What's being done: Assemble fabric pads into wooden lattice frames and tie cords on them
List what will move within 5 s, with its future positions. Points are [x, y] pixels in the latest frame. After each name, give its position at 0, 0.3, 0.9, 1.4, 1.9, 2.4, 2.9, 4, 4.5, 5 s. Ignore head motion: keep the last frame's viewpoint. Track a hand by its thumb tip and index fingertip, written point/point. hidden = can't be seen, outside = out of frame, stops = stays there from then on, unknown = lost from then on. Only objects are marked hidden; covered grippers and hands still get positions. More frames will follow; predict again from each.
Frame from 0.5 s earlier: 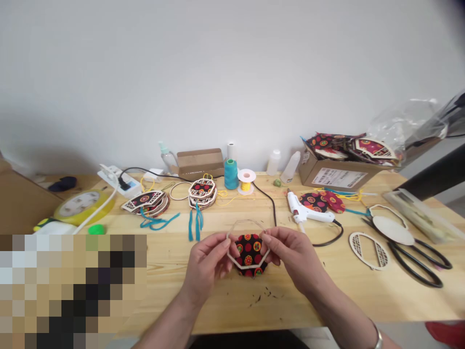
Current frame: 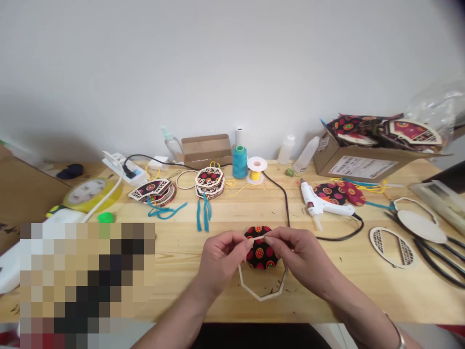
octagonal wooden frame: [263, 269] [268, 271] [278, 282] [270, 277] [258, 246] [242, 221] [224, 222] [222, 218] stops
bunch of red patterned fabric pieces: [339, 193] [339, 193] [339, 193] [339, 193] [339, 193] [339, 193] [339, 193] [339, 193] [337, 188] [377, 155]
left hand: [250, 239]/[251, 251] [254, 245]/[257, 261] [260, 253]/[262, 254] [257, 247]/[255, 258] [241, 229]/[242, 238] [227, 219]/[225, 215] [209, 220]/[208, 212] [242, 223]/[247, 214] stops
right hand: [267, 238]/[262, 250] [270, 241]/[273, 259] [281, 250]/[278, 264] [275, 251]/[270, 264] [270, 260]/[266, 227] [285, 245]/[279, 231] [292, 247]/[282, 242] [314, 208]/[314, 193] [329, 184]/[342, 192] [385, 140]/[381, 144]

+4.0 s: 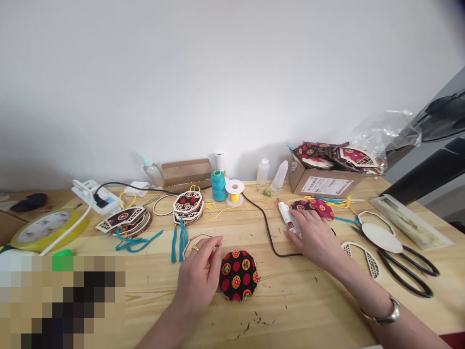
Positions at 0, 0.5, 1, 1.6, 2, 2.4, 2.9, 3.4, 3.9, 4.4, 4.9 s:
bunch of red patterned fabric pieces: [314, 207] [311, 207] [332, 179] [330, 152] stops
spool of yellow cord: [235, 193] [235, 193] [235, 193] [235, 193] [235, 192] [264, 192] [237, 213] [251, 179] [247, 207] [212, 248] [215, 276]
left hand: [218, 251]/[224, 240] [218, 252]/[224, 240] [218, 251]/[223, 240] [216, 251]/[223, 239] [212, 249]/[217, 237] [206, 245]/[209, 232] [225, 252]/[214, 221] [222, 258]/[228, 269] [212, 250]/[221, 251] unknown
right hand: [290, 229]/[290, 214] [303, 204]/[316, 211] [335, 167]/[335, 170] [258, 184]/[258, 173] [234, 193]/[229, 182] [263, 191]/[258, 180] [241, 212]/[232, 194] [258, 183]/[261, 160] [247, 206]/[243, 190] [240, 243]/[217, 206] [232, 282]/[207, 241]

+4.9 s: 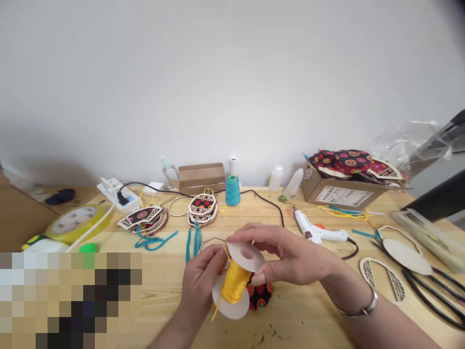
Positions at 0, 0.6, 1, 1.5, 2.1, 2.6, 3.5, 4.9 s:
spool of yellow cord: [237, 280] [229, 226] [257, 198] stops
small ball of green thread: [283, 199] [283, 199] [281, 197] [280, 196] [251, 233] [252, 259] [361, 293] [266, 214]
length of thin green cord: hidden hidden hidden hidden hidden hidden [263, 293] [245, 282]
left hand: [226, 250]/[229, 258] [232, 246]/[240, 249] [231, 247]/[239, 247] [232, 247]/[238, 247] [234, 249]/[241, 235] [260, 274]/[259, 276] [180, 297]/[173, 307] [251, 291]/[253, 315]
right hand: [255, 289]/[228, 244] [239, 231]/[236, 204] [253, 197]/[256, 190] [284, 200]/[276, 199] [251, 231]/[244, 227] [249, 266]/[247, 253] [359, 309]/[347, 280] [243, 288]/[243, 285]

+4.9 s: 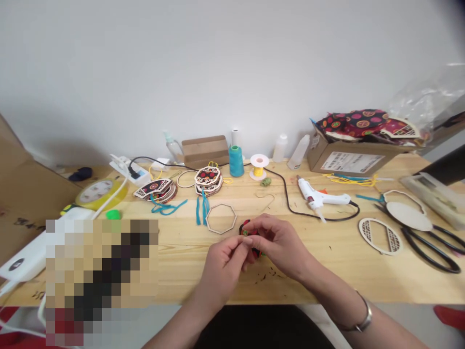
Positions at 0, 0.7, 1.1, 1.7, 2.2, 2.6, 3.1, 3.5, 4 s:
length of thin green cord: [247, 234] [330, 191] [339, 221] [286, 234] [277, 244] [271, 235] [261, 213] [251, 203] [255, 204]
left hand: [252, 240]/[254, 258] [245, 244]/[230, 210] [259, 257]/[242, 214] [278, 244]/[276, 214] [268, 246]/[271, 259] [246, 240]/[248, 244] [230, 228]/[233, 242] [240, 224]/[238, 226] [247, 225]/[246, 233]
right hand: [245, 237]/[245, 236] [364, 184]/[361, 188] [343, 218]/[344, 217] [288, 228]/[286, 232] [288, 223]/[280, 231] [286, 211]/[287, 222] [264, 188]/[268, 198] [260, 179]/[265, 188] [265, 179]/[269, 188]

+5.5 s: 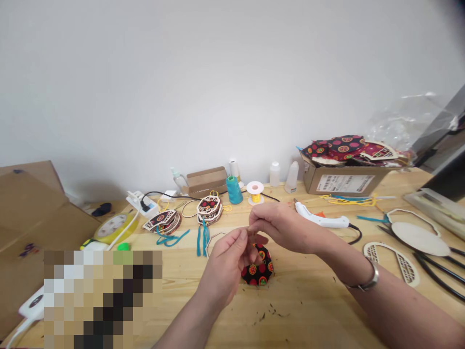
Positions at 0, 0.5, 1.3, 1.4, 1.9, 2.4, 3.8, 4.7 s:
small ball of green thread: [261, 207] [261, 207] [261, 207] [261, 207] [261, 207] [266, 186] [274, 205] [274, 205]
length of thin green cord: [248, 231] [251, 241] [247, 230] [248, 230] [243, 231] [243, 228] [240, 241] [244, 222]
left hand: [251, 229]/[264, 232] [256, 239]/[254, 247] [236, 257]/[240, 258] [234, 259]/[238, 260] [219, 276]/[223, 276] [217, 288]/[217, 289] [241, 241]/[243, 244] [242, 223]/[245, 222]
right hand: [256, 225]/[260, 235] [253, 230]/[254, 239] [262, 200]/[258, 204] [262, 196]/[259, 199] [265, 180]/[264, 180] [268, 163]/[270, 162] [246, 238]/[244, 244] [242, 221]/[245, 225]

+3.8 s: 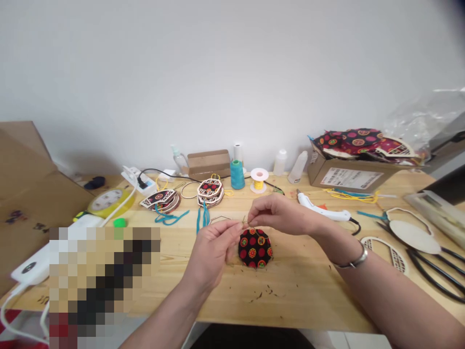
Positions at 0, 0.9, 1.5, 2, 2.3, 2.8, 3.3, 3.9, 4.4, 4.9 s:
length of thin green cord: [245, 225] [250, 206] [250, 207] [248, 208] [249, 209] [251, 211] [260, 207] [272, 200] [272, 201] [261, 199]
left hand: [247, 225]/[248, 228] [248, 207]/[250, 207] [251, 208]/[252, 215] [249, 208]/[250, 212] [253, 210]/[252, 221] [253, 210]/[253, 223] [259, 221]/[261, 227] [262, 225]/[261, 237] [260, 224]/[263, 227] [263, 206]/[264, 193]
right hand: [251, 223]/[248, 228] [249, 205]/[252, 210] [249, 204]/[252, 207] [252, 209]/[245, 204] [253, 212]/[246, 205] [251, 209]/[253, 209] [265, 185]/[263, 192] [285, 164]/[288, 173] [287, 165]/[289, 174] [259, 199]/[263, 203]

